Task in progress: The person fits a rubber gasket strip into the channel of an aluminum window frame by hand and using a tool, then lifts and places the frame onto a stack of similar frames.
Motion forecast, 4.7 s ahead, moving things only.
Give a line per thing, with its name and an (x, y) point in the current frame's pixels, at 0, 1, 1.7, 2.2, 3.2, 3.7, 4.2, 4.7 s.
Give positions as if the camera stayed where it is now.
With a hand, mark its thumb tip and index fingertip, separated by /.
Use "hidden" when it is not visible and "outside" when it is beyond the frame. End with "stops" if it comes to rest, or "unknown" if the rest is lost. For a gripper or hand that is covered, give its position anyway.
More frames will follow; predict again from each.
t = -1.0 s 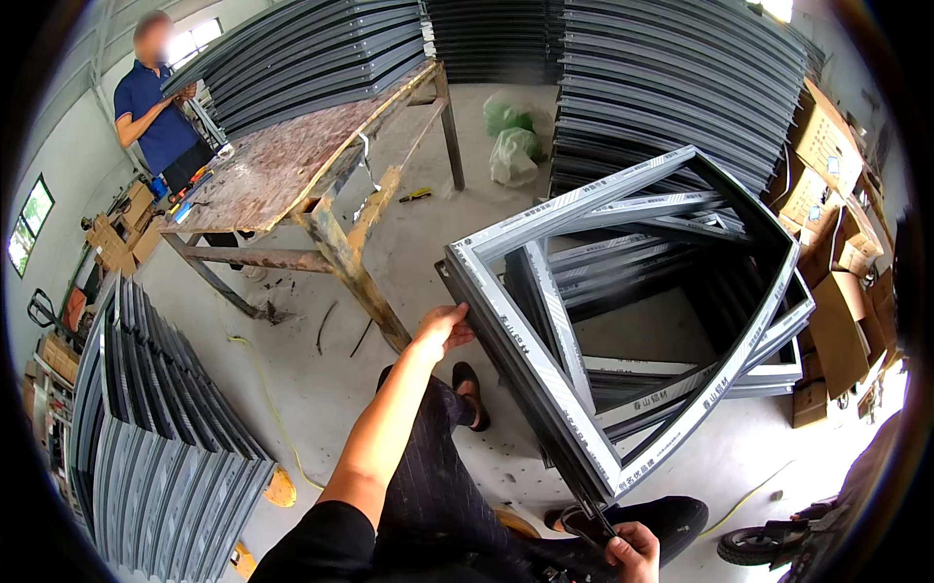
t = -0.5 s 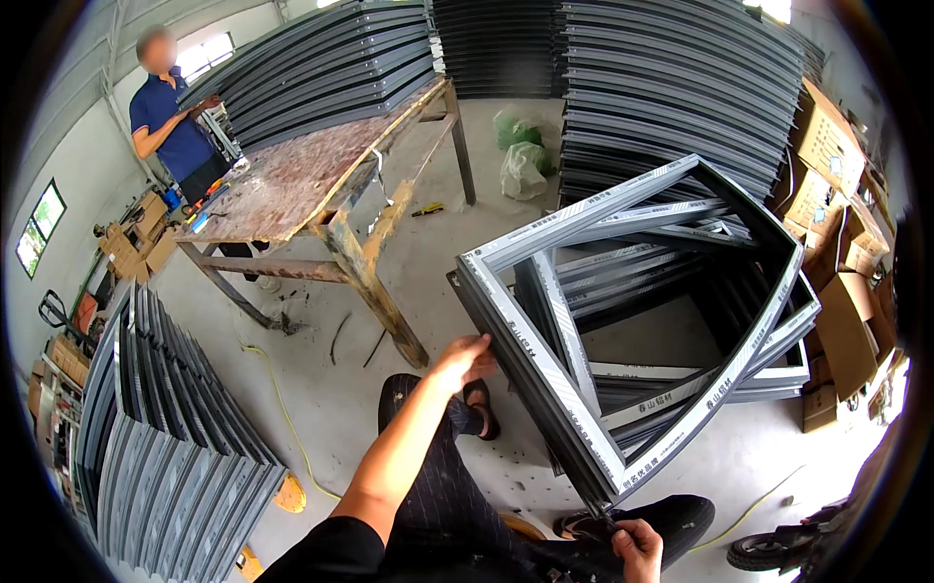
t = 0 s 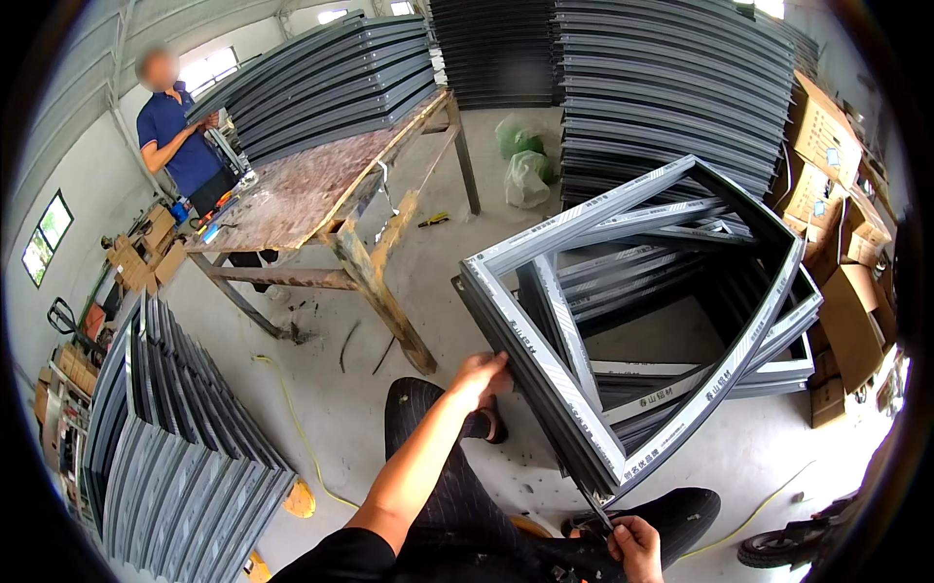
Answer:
black rubber gasket strip: (593, 503) (593, 497) (592, 502) (594, 503) (591, 508) (527, 536) (484, 473) (486, 471)
left hand: (506, 355)/(507, 362) (534, 398)/(534, 408) (555, 441)/(554, 447) (570, 462)/(570, 468) (553, 445)/(566, 451) (490, 454)/(498, 454) (485, 376)/(494, 382) (486, 393)/(495, 397)
right hand: (620, 528)/(610, 530) (619, 520)/(611, 522) (616, 522)/(607, 523) (612, 524)/(608, 522) (679, 456)/(688, 443) (637, 422)/(657, 436) (614, 389)/(629, 410) (618, 404)/(635, 421)

